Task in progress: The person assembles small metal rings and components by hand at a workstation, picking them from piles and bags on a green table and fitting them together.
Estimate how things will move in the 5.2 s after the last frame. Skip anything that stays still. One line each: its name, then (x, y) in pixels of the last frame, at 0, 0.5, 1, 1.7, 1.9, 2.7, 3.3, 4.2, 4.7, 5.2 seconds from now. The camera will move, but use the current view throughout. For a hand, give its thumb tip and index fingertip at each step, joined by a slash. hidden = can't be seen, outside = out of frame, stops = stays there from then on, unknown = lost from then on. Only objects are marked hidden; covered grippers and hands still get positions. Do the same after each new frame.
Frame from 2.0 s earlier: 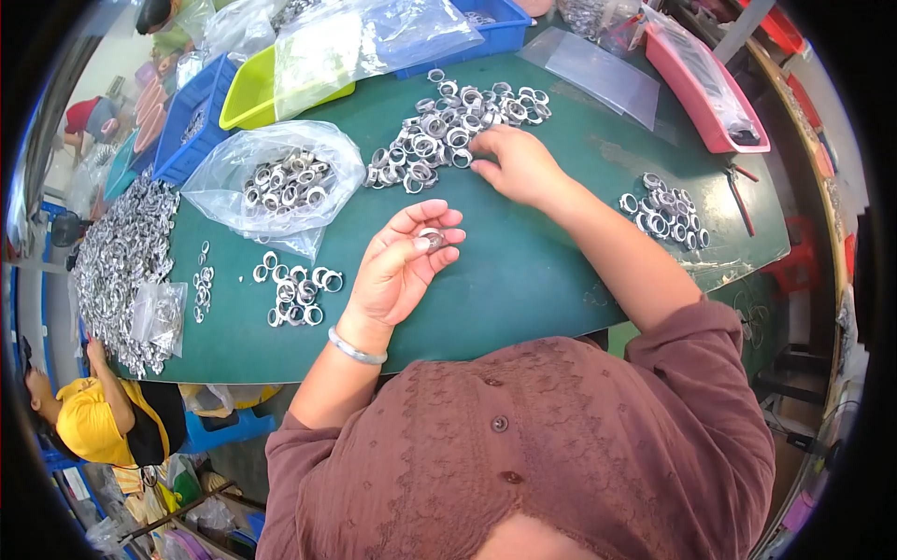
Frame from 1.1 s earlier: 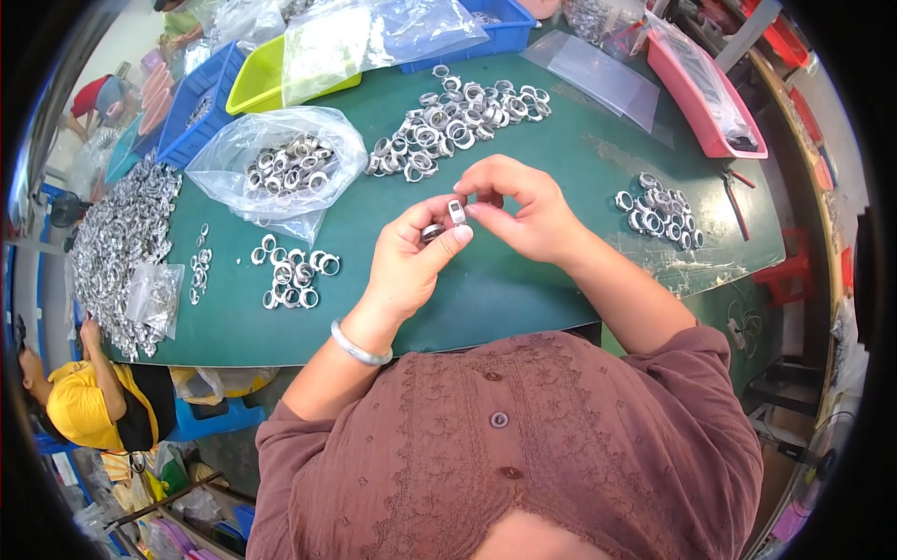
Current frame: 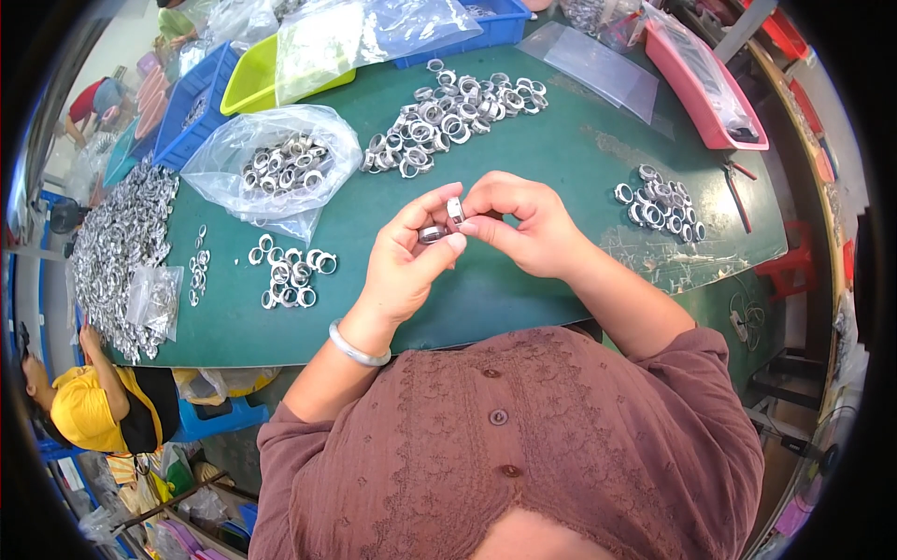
silver metal ring: (455, 210) (447, 219) (538, 177) hidden hidden hidden hidden hidden hidden hidden
silver metal ring: hidden hidden hidden hidden (480, 131) (461, 211) (463, 209) (464, 203) (451, 209) (454, 211)
left hand: (458, 228)/(460, 193) (433, 208)/(458, 204) (429, 217)/(450, 219) (435, 226)/(452, 228) (430, 229)/(446, 228) (461, 230)/(457, 195) (463, 227)/(458, 200) (439, 199)/(466, 218) (430, 197)/(467, 208) (428, 198)/(467, 212)
right hand: (471, 224)/(466, 216) (464, 238)/(460, 222) (553, 192)/(554, 183) (497, 141)/(494, 124) (485, 140)/(487, 132) (478, 225)/(470, 211) (477, 227)/(468, 213) (478, 214)/(470, 216) (490, 196)/(481, 193) (488, 193)/(481, 193)

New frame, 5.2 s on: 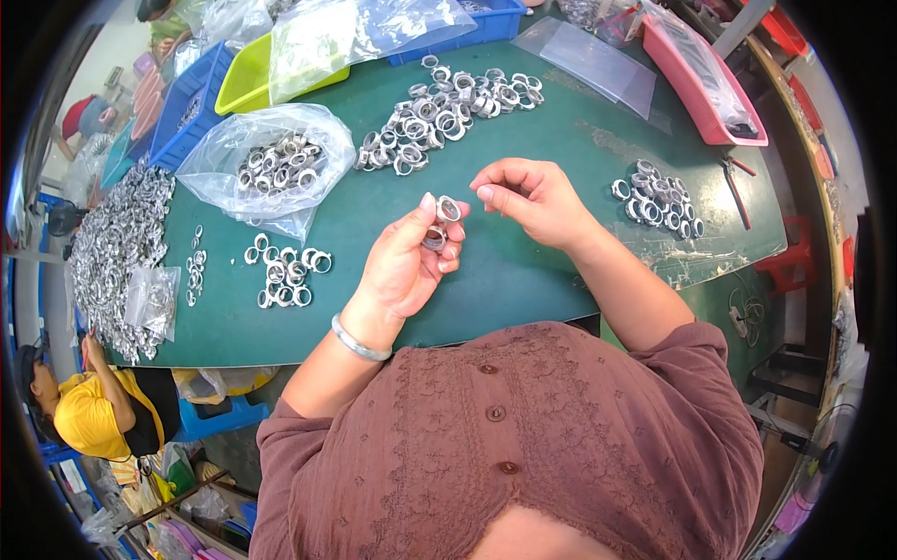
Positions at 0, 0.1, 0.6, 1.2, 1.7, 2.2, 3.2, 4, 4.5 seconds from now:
silver metal ring: (435, 238) (427, 242) (415, 229) (400, 213) (408, 219) (399, 228) (403, 243) (408, 270) hidden
silver metal ring: hidden hidden (449, 124) (429, 189) (439, 200) (447, 203) (432, 237) (412, 254) hidden
silver metal ring: hidden hidden hidden (458, 135) (458, 135) (458, 135) (458, 135) (459, 137) (445, 154)
left hand: (422, 196)/(462, 209) (421, 202)/(456, 216) (330, 266)/(311, 248) (430, 203)/(436, 174) (442, 220)/(437, 178) (432, 217)/(427, 194) (428, 266)/(429, 213) (413, 225)/(432, 215) (428, 216)/(432, 200)
right hand: (483, 191)/(475, 190) (482, 191)/(475, 192) (459, 135)/(451, 120) (449, 211)/(441, 201) (459, 218)/(446, 203) (461, 218)/(458, 182) (469, 203)/(458, 161) (470, 148)/(467, 132) (456, 171)/(454, 162)

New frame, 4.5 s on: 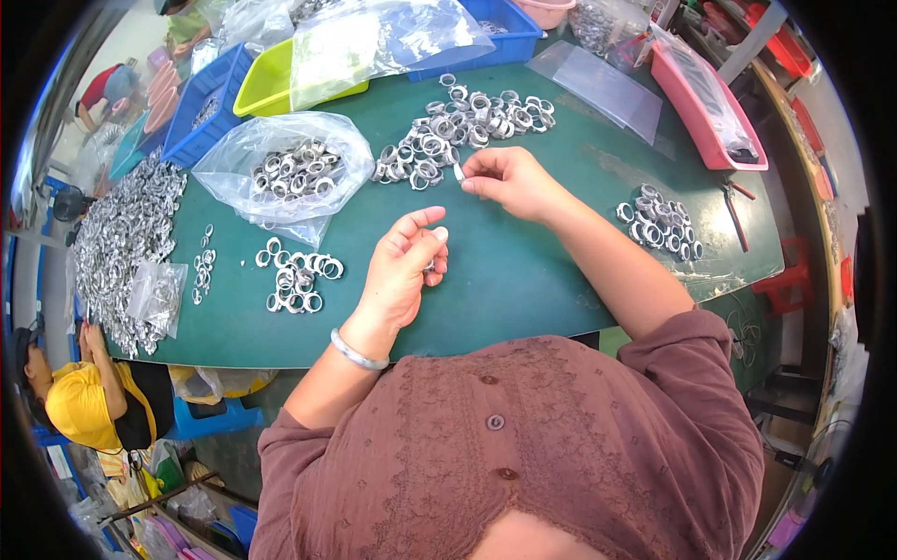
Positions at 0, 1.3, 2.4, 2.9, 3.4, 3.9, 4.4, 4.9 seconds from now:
silver metal ring: (458, 172) (464, 229) (482, 226) (579, 200) hidden hidden hidden hidden
silver metal ring: hidden hidden hidden hidden hidden (453, 184) (461, 217) (465, 219)
left hand: (441, 231)/(444, 216) (471, 247)/(461, 210) (483, 250)/(479, 214) (465, 249)/(467, 232) unknown
right hand: (467, 189)/(465, 180) (479, 246)/(472, 232) (491, 245)/(488, 233) (582, 210)/(587, 207) (493, 185)/(490, 166) (463, 199)/(460, 192) (472, 221)/(465, 227) (477, 226)/(473, 231)

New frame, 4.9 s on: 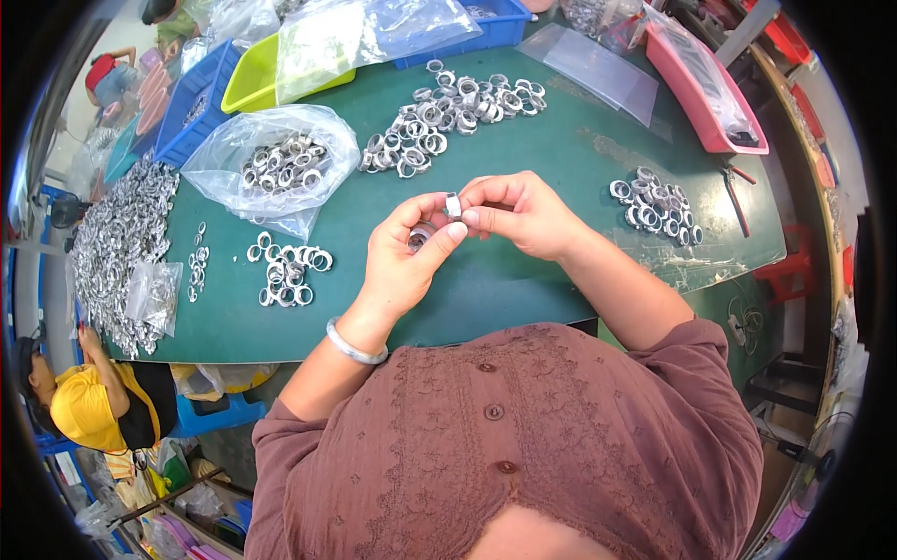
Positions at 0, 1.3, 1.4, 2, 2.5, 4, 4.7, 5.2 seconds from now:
silver metal ring: (419, 238) (416, 262) (416, 264) (416, 268) (415, 272) (413, 240) hidden hidden
silver metal ring: (453, 206) (436, 230) (438, 232) (444, 243) (423, 252) hidden hidden hidden
silver metal ring: hidden hidden hidden hidden (430, 144) (449, 199) (444, 203) (437, 201)
left hand: (458, 229)/(453, 203) (417, 224)/(443, 218) (417, 227)/(444, 219) (424, 251)/(451, 223) (411, 233)/(435, 221) (461, 232)/(439, 181) (436, 214)/(454, 194) unknown
right hand: (465, 212)/(461, 218) (469, 238)/(468, 201) (470, 238)/(469, 201) (471, 233)/(469, 202) (451, 157)/(444, 145) (464, 209)/(453, 208) (469, 203)/(458, 214) (483, 188)/(471, 194)

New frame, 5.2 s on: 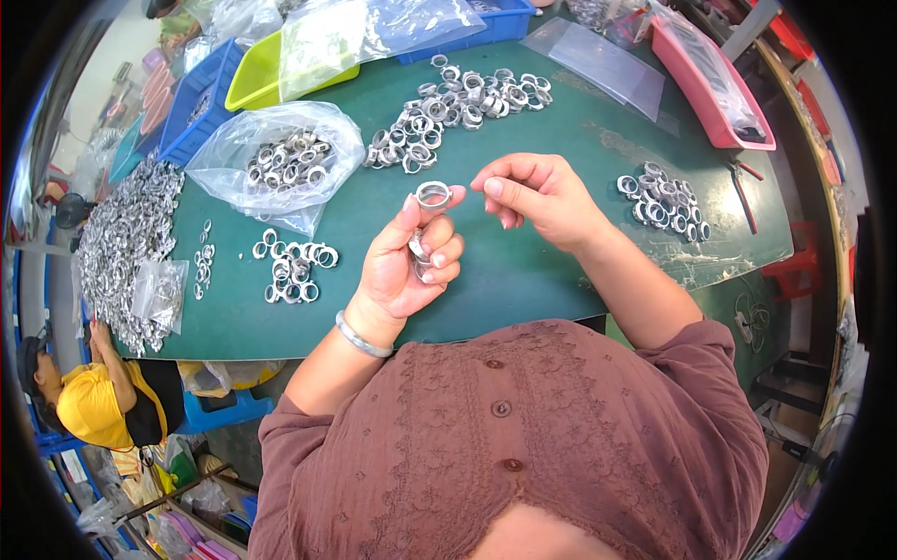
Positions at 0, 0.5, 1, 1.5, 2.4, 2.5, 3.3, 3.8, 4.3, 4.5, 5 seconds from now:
silver metal ring: hidden (426, 271) hidden hidden (414, 231) (412, 230) (426, 247) (426, 259) (436, 255) (435, 255) (424, 265)
silver metal ring: (443, 196) (435, 194) (343, 237) (327, 222) stops
silver metal ring: hidden hidden hidden hidden (454, 202) (450, 200) (453, 203) (441, 210) (450, 204) (453, 208) (426, 240)
right hand: (489, 183)/(477, 189) (487, 183)/(478, 187) (479, 151)/(476, 140) (447, 107)/(452, 103) (456, 195)/(449, 204) (457, 198)/(448, 206) (460, 221)/(448, 199) (463, 225)/(458, 201) (466, 230)/(455, 203) (468, 234)/(454, 201) (434, 162)/(427, 148)

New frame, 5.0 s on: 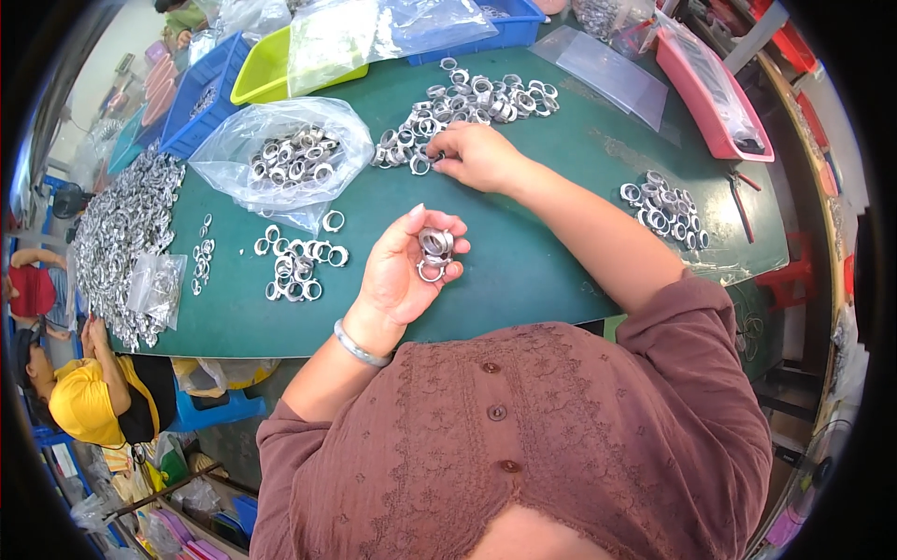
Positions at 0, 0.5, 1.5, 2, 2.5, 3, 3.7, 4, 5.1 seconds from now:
silver metal ring: (432, 266) (425, 257) (424, 249) (436, 260) (409, 270) (407, 271) (421, 257) (434, 260) hidden
silver metal ring: (432, 155) (440, 199) (462, 211) (462, 215) hidden hidden hidden hidden hidden
silver metal ring: (419, 165) (419, 165) (419, 165) (419, 165) (419, 165) (419, 165) (452, 235) (468, 234) (462, 227)
left hand: (417, 209)/(443, 220) (431, 204)/(448, 199) (468, 242)/(446, 191) (441, 201)/(462, 229) (406, 217)/(429, 237) (405, 222)/(426, 233) (460, 252)/(460, 230) (475, 258)/(466, 224) (460, 246)/(465, 222)
right hand: (441, 164)/(434, 150) (464, 210)/(454, 204) (474, 231)/(470, 221) (475, 232)/(473, 223) (631, 185)/(637, 182) (446, 185)/(450, 163) (465, 236)/(450, 224) (473, 227)/(452, 202) (480, 219)/(468, 212)

